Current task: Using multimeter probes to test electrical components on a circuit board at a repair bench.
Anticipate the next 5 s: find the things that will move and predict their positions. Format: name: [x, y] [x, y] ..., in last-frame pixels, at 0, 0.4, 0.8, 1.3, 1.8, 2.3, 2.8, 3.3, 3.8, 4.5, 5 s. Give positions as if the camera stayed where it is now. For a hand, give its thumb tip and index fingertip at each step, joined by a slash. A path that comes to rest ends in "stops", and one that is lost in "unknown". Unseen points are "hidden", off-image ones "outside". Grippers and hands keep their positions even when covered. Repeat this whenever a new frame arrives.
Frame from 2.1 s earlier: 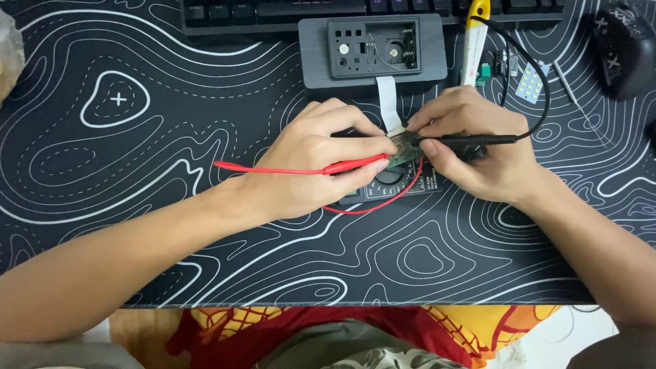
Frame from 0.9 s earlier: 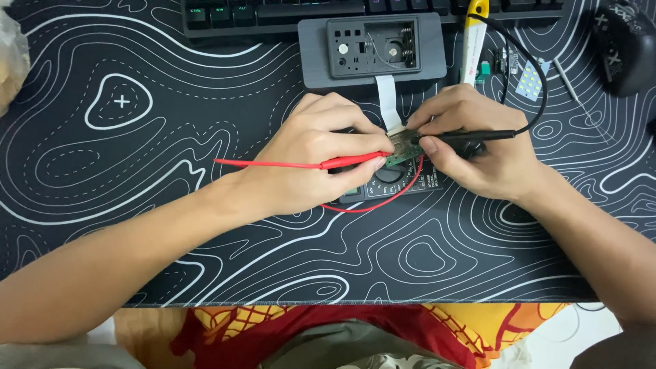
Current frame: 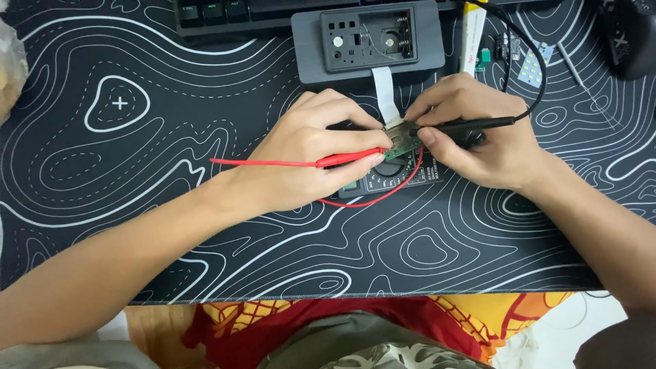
left hand: [378, 158]/[389, 153] [379, 153]/[391, 148] [379, 154]/[391, 149] [378, 154]/[390, 149] [380, 152]/[391, 147] [382, 154]/[393, 145] [380, 152]/[394, 145] [380, 152]/[390, 148] [386, 156]/[398, 145] [383, 153]/[395, 136] [375, 150]/[388, 144]

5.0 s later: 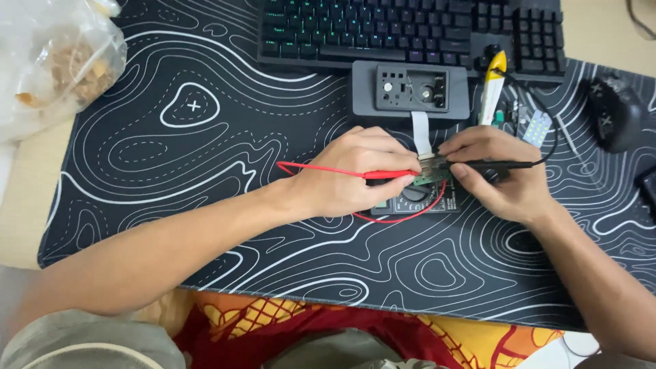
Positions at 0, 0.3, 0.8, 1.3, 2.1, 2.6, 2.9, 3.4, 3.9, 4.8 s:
black multimeter probe: [492, 164] [500, 168] [486, 176] [488, 175] [488, 176] [486, 176] [485, 177] [484, 185] [489, 184] [491, 183]
left hand: [409, 177]/[419, 174] [411, 179]/[419, 174] [419, 178]/[422, 169] [417, 172]/[425, 166] [417, 176]/[423, 168] [416, 175]/[424, 170] [419, 176]/[428, 166] [415, 175]/[426, 163] [414, 176]/[424, 166] [412, 179]/[421, 167]
right hand: [454, 164]/[451, 163] [459, 166]/[456, 164] [448, 178]/[443, 171] [450, 178]/[444, 171] [452, 178]/[445, 170] [450, 178]/[443, 170] [449, 180]/[441, 170] [444, 183]/[441, 175] [446, 181]/[442, 174] [449, 181]/[443, 174]

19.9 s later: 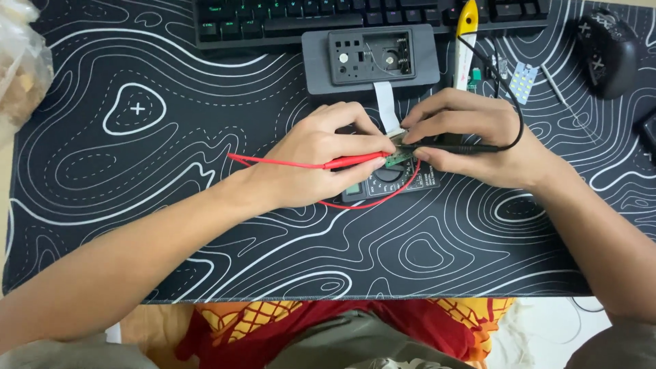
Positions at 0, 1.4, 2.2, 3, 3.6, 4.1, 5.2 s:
black multimeter probe: [457, 149] [465, 145] [476, 143] stops
right hand: [419, 157]/[406, 141] [425, 154]/[410, 140] [441, 154]/[424, 133] [435, 150]/[427, 136] [431, 148]/[421, 134] stops

